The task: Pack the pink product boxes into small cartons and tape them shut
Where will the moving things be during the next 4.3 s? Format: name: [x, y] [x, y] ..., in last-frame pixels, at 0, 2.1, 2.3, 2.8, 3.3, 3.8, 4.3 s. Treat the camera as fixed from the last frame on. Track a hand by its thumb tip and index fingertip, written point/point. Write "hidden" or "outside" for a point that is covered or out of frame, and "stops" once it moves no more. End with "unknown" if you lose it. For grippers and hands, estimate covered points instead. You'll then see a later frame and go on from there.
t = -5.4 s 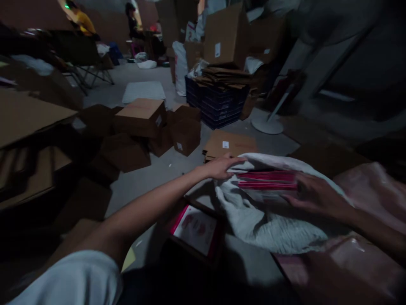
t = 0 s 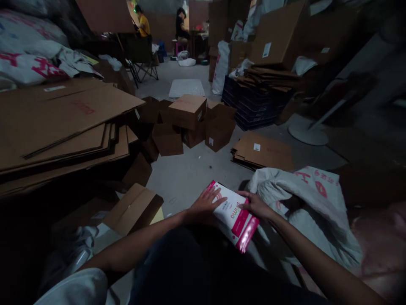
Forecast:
stack of pink and white product boxes: [232, 214] [221, 211] [221, 210] [221, 204] [219, 208] hidden hidden
left hand: [220, 229]/[225, 200] [227, 231]/[227, 209] unknown

